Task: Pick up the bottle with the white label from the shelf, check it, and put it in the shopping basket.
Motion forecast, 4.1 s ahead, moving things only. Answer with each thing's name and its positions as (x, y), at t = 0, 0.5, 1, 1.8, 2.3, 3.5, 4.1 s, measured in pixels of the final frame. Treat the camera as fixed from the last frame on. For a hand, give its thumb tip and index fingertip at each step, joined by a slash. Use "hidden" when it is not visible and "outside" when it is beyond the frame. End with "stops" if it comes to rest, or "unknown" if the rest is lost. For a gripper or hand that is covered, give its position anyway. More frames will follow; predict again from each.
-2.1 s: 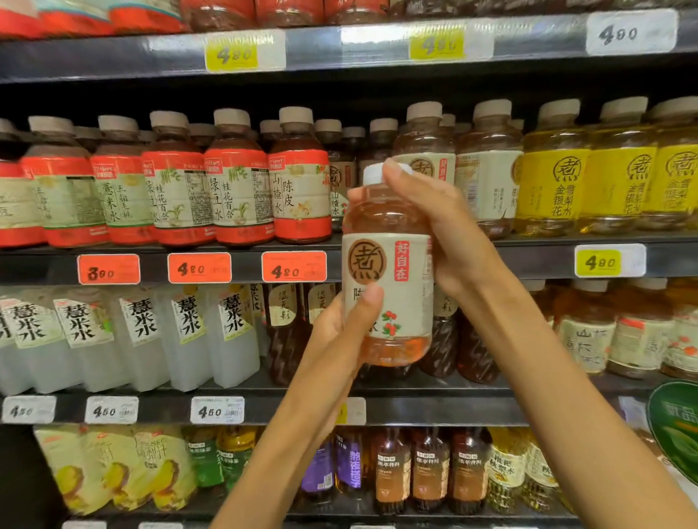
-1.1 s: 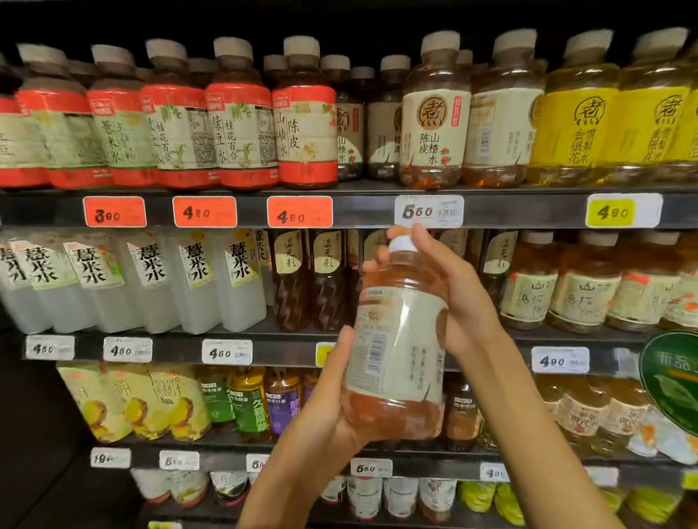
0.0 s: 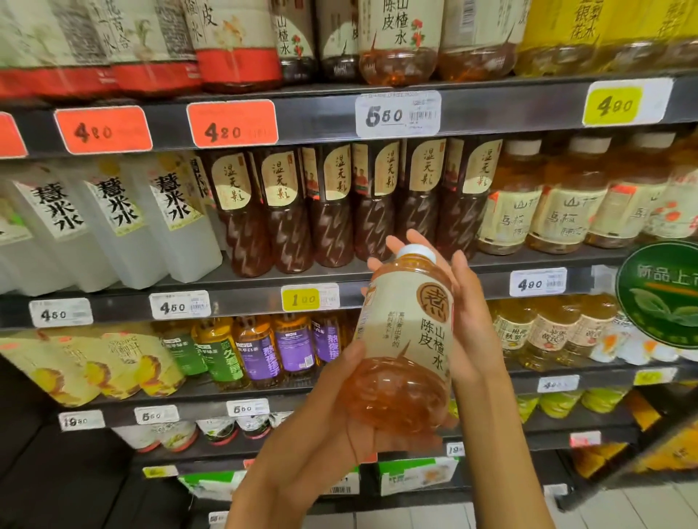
white-label bottle of amber drink: (404, 340) (391, 319) (389, 324) (386, 320) (389, 327) (355, 247) outside
left hand: (385, 342)/(426, 342) (378, 340)/(388, 327) (359, 343)/(395, 331) (385, 346)/(385, 339) (378, 362)/(392, 348) (383, 315)/(336, 239) (350, 95)/(283, 11)

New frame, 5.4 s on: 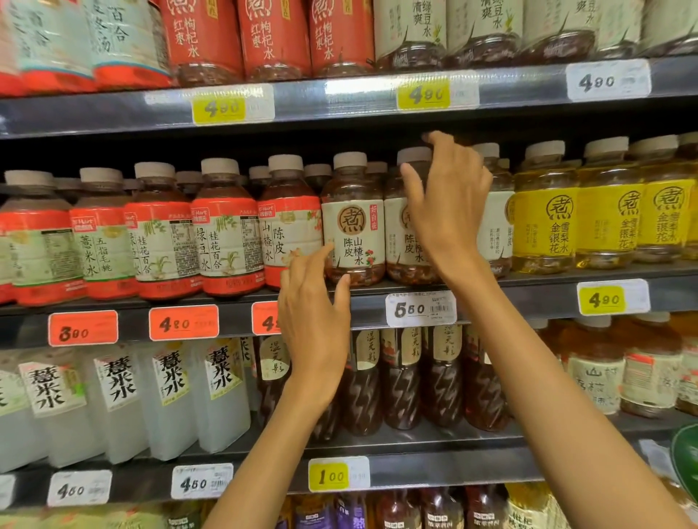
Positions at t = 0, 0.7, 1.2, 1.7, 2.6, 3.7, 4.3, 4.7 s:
white-label bottle of amber drink: (410, 221) (423, 229) (490, 396) outside hidden hidden hidden hidden
left hand: (344, 273)/(327, 241) (439, 303)/(384, 245) (508, 481)/(496, 428) outside unknown
right hand: (406, 158)/(428, 132) (427, 195)/(438, 172) (516, 291)/(466, 315) outside unknown

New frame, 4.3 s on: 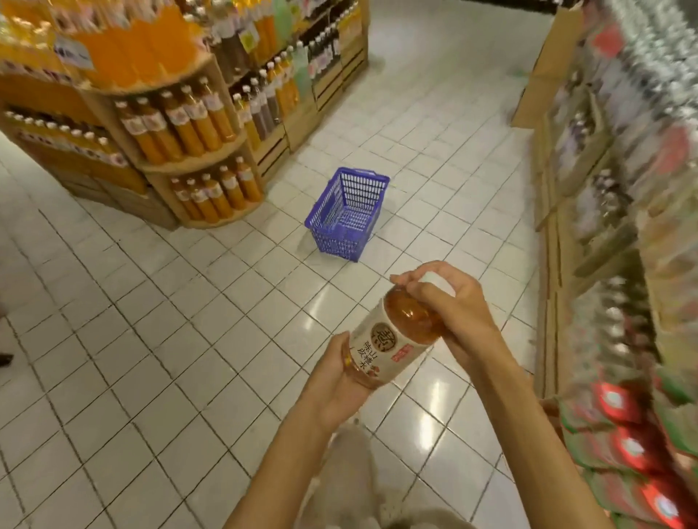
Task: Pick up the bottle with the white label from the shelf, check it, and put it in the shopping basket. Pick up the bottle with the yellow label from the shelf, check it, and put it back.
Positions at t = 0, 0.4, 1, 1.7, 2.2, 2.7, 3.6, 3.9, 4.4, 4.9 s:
white-label bottle of amber drink: (390, 336) (371, 162) (353, 146) (351, 238) (354, 233) (354, 233) hidden hidden hidden hidden
left hand: (356, 336)/(386, 343) (347, 172)/(366, 173) (340, 160)/(345, 157) (340, 240)/(349, 241) (332, 205)/(334, 202) (306, 120)/(311, 120) (389, 315)/(377, 307) (380, 429)/(367, 423) outside unknown
right hand: (399, 282)/(406, 278) (379, 122)/(379, 117) (353, 136)/(353, 131) (349, 234)/(350, 230) (350, 198)/(350, 199) (350, 109)/(346, 112) (318, 254)/(315, 259) (301, 349)/(304, 354) outside outside

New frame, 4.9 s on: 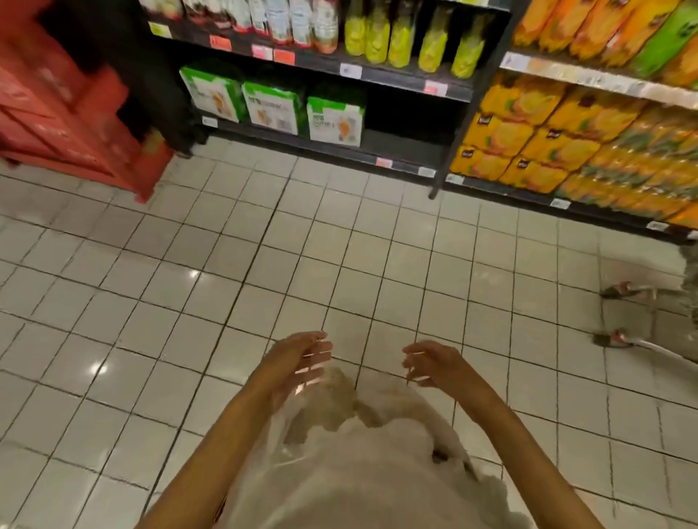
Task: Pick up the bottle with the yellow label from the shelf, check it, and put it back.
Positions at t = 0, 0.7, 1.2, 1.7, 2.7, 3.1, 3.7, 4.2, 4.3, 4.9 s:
left hand: (313, 338)/(328, 336) (261, 108)/(262, 107) outside outside outside outside outside outside outside outside
right hand: (408, 358)/(401, 356) (324, 82)/(319, 81) outside outside outside outside outside outside outside outside

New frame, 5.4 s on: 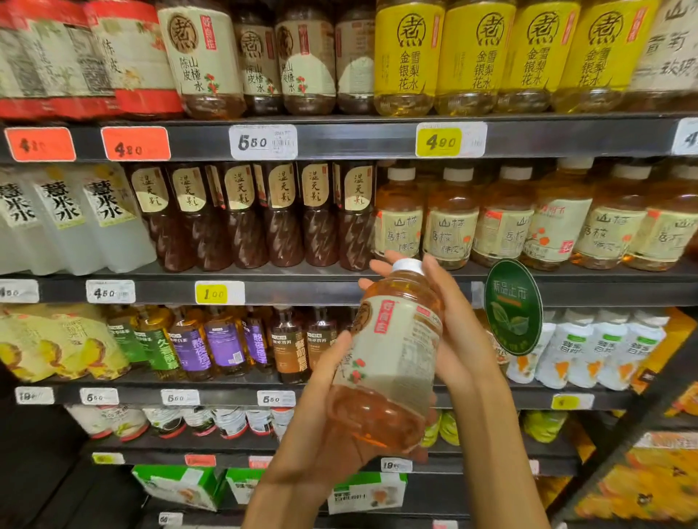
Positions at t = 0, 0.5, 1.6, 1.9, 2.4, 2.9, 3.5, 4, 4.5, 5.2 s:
white-label bottle of amber drink: (390, 358) (361, 347) (345, 345) (334, 338) (355, 324) (375, 326) (363, 298) (348, 103) (346, 59) (345, 65)
left hand: (377, 334)/(413, 359) (333, 330)/(364, 332) (312, 322)/(353, 317) (295, 311)/(328, 309) (306, 306)/(350, 316) (333, 309)/(377, 325) (331, 298)/(360, 297) (351, 122)/(337, 87) (356, 86)/(335, 56) (364, 83)/(317, 60)
right hand: (416, 255)/(382, 254) (380, 252)/(363, 251) (321, 292)/(319, 248) (337, 290)/(323, 242) (377, 237)/(352, 245) (390, 236)/(357, 243) (365, 198)/(338, 211) outside outside outside

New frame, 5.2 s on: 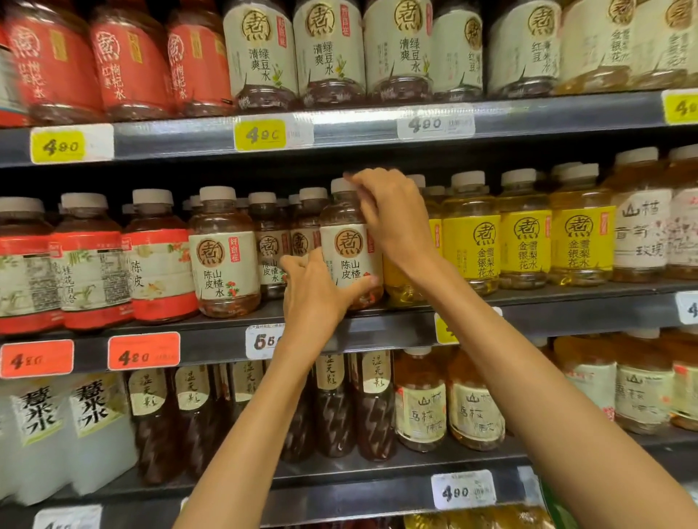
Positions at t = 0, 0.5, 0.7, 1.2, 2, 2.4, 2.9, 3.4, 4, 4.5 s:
white-label bottle of amber drink: (350, 247) (347, 245) (339, 259) (339, 259) (339, 259) (339, 259) (339, 259) (339, 259) hidden hidden
yellow-label bottle: (409, 262) (407, 244) (414, 239) (417, 313) outside outside outside outside outside outside
left hand: (378, 276)/(330, 254) (374, 275)/(321, 241) (385, 290)/(334, 234) (464, 385)/(389, 288) outside outside outside outside outside outside
right hand: (360, 187)/(349, 174) (385, 197)/(396, 168) (389, 209)/(427, 164) (426, 249)/(430, 230) (482, 525)/outside outside outside/(479, 523) outside/(492, 521) outside (525, 523)/(485, 528)

